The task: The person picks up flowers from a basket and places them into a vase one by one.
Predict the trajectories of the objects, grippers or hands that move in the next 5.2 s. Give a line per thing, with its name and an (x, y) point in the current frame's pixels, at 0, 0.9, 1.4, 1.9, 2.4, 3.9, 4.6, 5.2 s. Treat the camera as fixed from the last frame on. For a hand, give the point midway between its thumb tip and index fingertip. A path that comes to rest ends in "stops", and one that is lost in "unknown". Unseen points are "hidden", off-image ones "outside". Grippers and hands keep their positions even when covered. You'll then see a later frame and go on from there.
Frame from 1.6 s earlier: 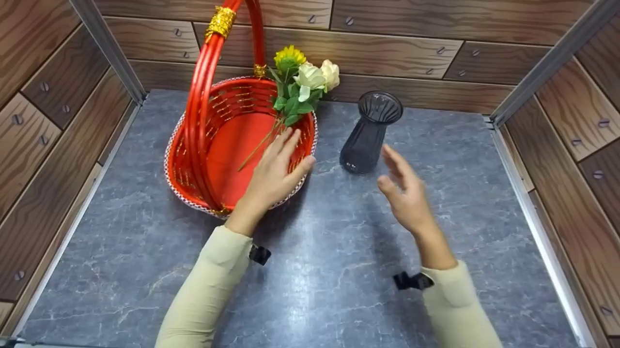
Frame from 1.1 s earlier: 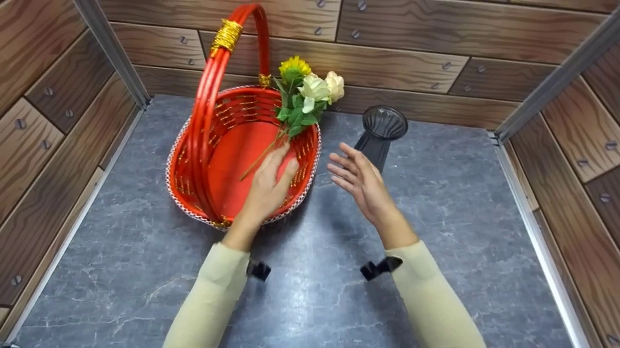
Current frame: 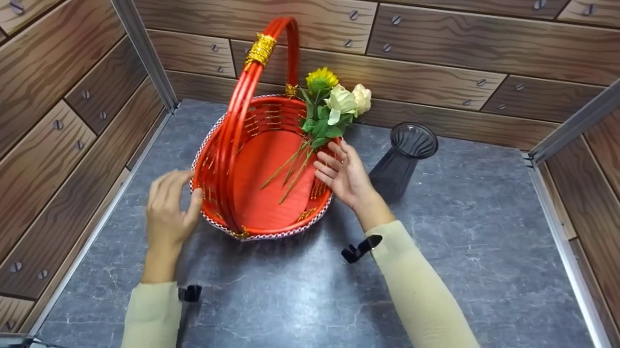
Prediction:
white rose with leafy stem: (326, 129) (326, 129) (326, 129) (326, 129) (327, 128) (329, 126) (353, 122) (360, 108)
left hand: (208, 186) (220, 175) (224, 173) (228, 172) stops
right hand: (343, 149) (339, 151) (333, 152) (330, 152) (330, 151) (324, 147) (340, 148) (353, 143)

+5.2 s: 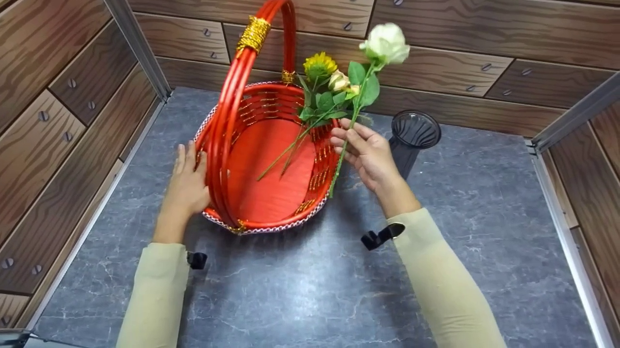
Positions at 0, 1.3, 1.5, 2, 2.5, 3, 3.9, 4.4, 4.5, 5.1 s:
white rose with leafy stem: (360, 97) (440, 72) (464, 70) (490, 66) (497, 66) (474, 63) (449, 65) (443, 74) (430, 83) (408, 112)
right hand: (353, 133) (417, 110) (439, 103) (459, 100) (463, 98) (445, 106) (434, 101) (431, 108) stops

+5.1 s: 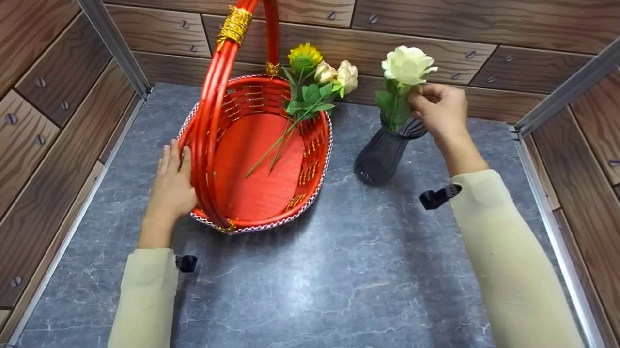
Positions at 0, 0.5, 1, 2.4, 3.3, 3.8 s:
right hand: (415, 101) (443, 100) (400, 121) (309, 133) (305, 134) (299, 139)

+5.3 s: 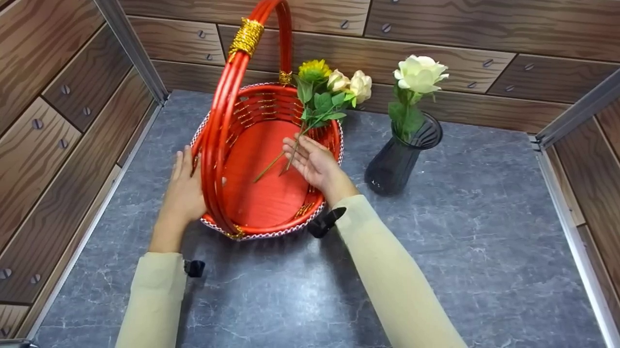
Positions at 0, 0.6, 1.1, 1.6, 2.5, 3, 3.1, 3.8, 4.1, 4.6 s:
yellow sunflower with stem: (307, 106) (307, 106) (311, 85) (308, 103) (298, 108) (326, 96) (342, 84) (459, 55) (503, 51) (524, 49)
right hand: (306, 142) (306, 142) (303, 142) (304, 144) (303, 142) (324, 141) (332, 141) (424, 114) (459, 101) (478, 99)

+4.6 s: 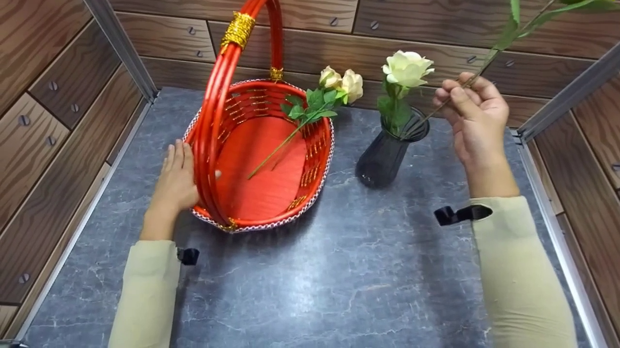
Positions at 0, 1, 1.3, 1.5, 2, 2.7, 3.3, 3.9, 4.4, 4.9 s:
yellow sunflower with stem: (504, 43) (464, 75) (464, 77) (457, 77) (450, 85) (439, 94) (424, 101) (416, 114) (425, 129) (425, 129)
right hand: (462, 92) (436, 114) (433, 118) (431, 118) (429, 117) (420, 122) (420, 122) (434, 123) (438, 140) (398, 174)

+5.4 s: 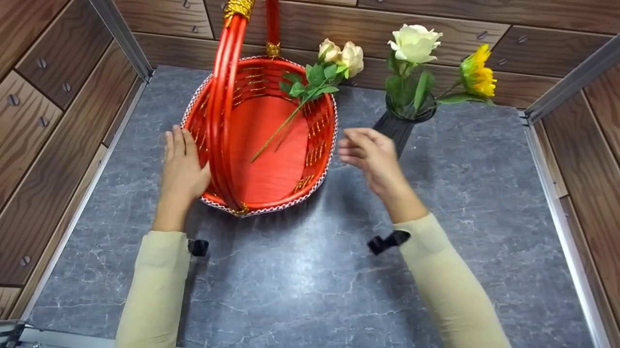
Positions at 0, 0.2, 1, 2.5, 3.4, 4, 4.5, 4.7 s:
right hand: (356, 139) (335, 129) (312, 122) (322, 117) (315, 115) (306, 119) (305, 127) (305, 126)

